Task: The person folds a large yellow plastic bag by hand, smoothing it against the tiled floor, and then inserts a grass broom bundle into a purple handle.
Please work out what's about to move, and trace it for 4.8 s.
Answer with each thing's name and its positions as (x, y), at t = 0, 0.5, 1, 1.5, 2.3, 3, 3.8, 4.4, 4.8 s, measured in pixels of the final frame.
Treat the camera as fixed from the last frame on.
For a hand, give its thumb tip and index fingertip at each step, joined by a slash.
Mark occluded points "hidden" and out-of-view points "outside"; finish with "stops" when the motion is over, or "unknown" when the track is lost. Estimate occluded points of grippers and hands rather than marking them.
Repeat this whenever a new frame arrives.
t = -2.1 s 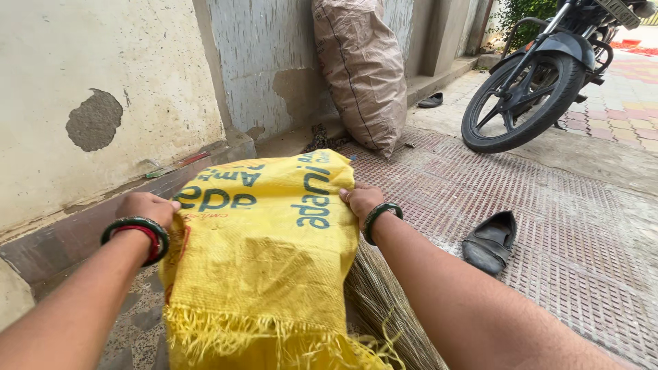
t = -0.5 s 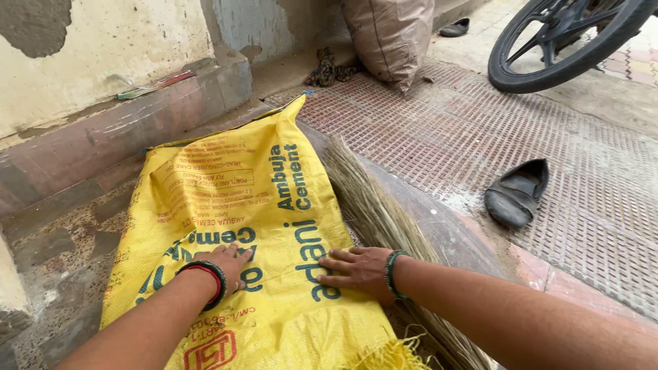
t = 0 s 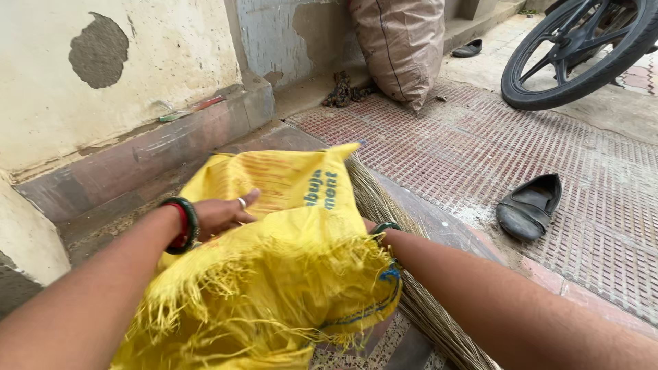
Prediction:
yellow plastic cement sack: (269, 257) (293, 229) (273, 178) (229, 198) (240, 244) (244, 249) (243, 246) (221, 245) (241, 253)
left hand: (255, 194)/(255, 221) (166, 229)/(202, 209) (159, 185)/(162, 191) (134, 238)/(133, 239) (240, 248)/(224, 205) (244, 261)/(225, 228) (256, 223)/(233, 190) (255, 265)/(250, 241) (242, 279)/(243, 265)
right hand: (321, 242)/(318, 243) (324, 174)/(318, 188) (333, 156)/(327, 179) (309, 170)/(332, 165) (252, 283)/(263, 223) (287, 231)/(303, 213) (299, 216)/(301, 217) (229, 235)/(207, 225) (215, 242)/(229, 218)

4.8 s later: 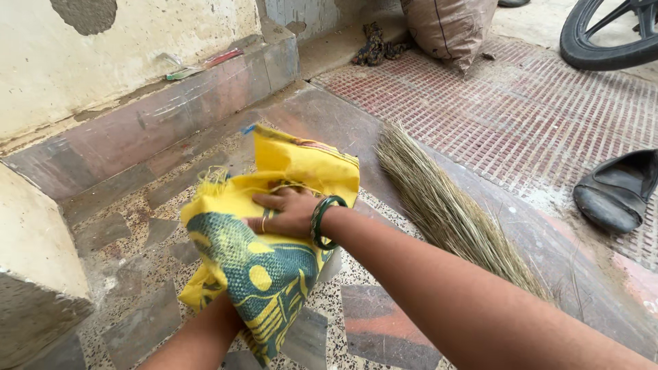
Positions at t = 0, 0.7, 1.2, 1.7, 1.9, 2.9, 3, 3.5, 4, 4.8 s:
yellow plastic cement sack: (269, 236) (276, 255) (275, 262) (285, 250) (285, 253) (266, 240) (258, 251) (257, 270) (273, 276) (253, 270)
left hand: (270, 265)/(270, 249) (208, 185)/(207, 185) (293, 287)/(258, 219) (300, 303)/(278, 233) (302, 306)/(283, 235) (296, 297)/(282, 233) (295, 296)/(280, 235) (261, 284)/(260, 245) (315, 275)/(309, 200) (266, 297)/(245, 249)
right hand: (244, 226)/(255, 196) (247, 265)/(259, 213) (264, 238)/(261, 216) (250, 214)/(261, 184) (255, 216)/(265, 185) (286, 171)/(284, 167) (257, 207)/(244, 188) (320, 273)/(279, 228) (304, 286)/(285, 259) (283, 244)/(316, 220)

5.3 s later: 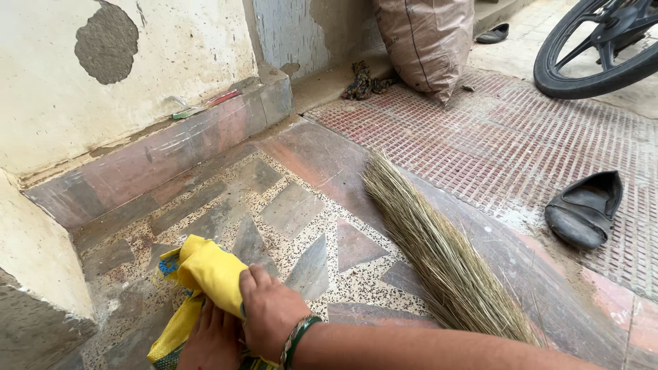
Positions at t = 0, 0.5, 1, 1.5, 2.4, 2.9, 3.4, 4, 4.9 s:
yellow plastic cement sack: (208, 293) (218, 303) (226, 318) (234, 341) (231, 325) (178, 317) outside outside outside
left hand: (243, 332)/(235, 288) (210, 362)/(223, 313) (216, 352)/(215, 298) outside/(237, 297) (221, 345)/(241, 294) (178, 346)/(194, 278) outside outside outside
right hand: (254, 315)/(250, 278) (270, 315)/(243, 275) (268, 353)/(234, 330) outside/(239, 358) (276, 349)/(232, 328) (233, 324)/(184, 293) outside outside outside

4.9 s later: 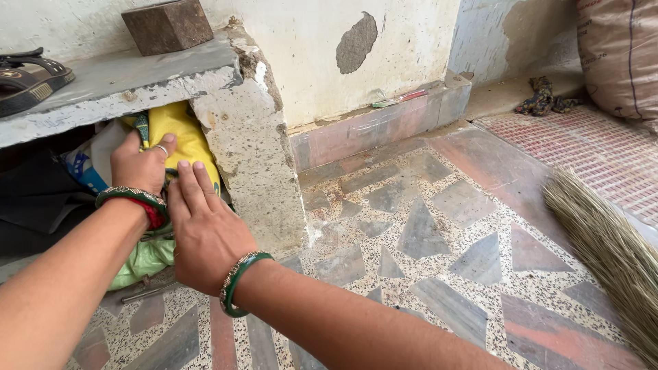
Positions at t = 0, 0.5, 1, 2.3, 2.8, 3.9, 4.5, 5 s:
yellow plastic cement sack: (180, 144) (186, 138) (198, 132) (168, 137) hidden hidden hidden hidden
grass broom with purple handle: (607, 252) (607, 252) (607, 252) (607, 252) (607, 252) (603, 239) (513, 176) (428, 247)
left hand: (174, 134)/(168, 130) (171, 117)/(156, 107) (165, 125)/(156, 111) (232, 200)/(213, 172) (508, 249)/(525, 204) (495, 177)/(501, 177) (447, 230)/(506, 179) (429, 317)/(437, 283)
right hand: (190, 245)/(182, 180) (217, 233)/(194, 187) (206, 225)/(195, 181) (270, 228)/(239, 198) (541, 255)/(532, 209) (583, 328)/(598, 286) (519, 261)/(530, 277) (458, 302)/(485, 329)

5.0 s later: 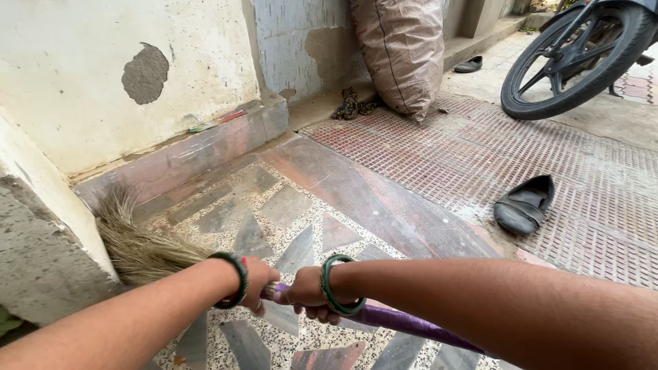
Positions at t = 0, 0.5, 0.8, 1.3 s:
grass broom with purple handle: (195, 267) (217, 282) (237, 229) (290, 210)
left hand: (256, 324)/(269, 288) (254, 304)/(263, 285) (286, 284)/(293, 267) (348, 234)/(344, 220)
right hand: (275, 301)/(302, 316) (274, 294)/(297, 295) (303, 287)/(308, 285) (349, 232)/(370, 229)

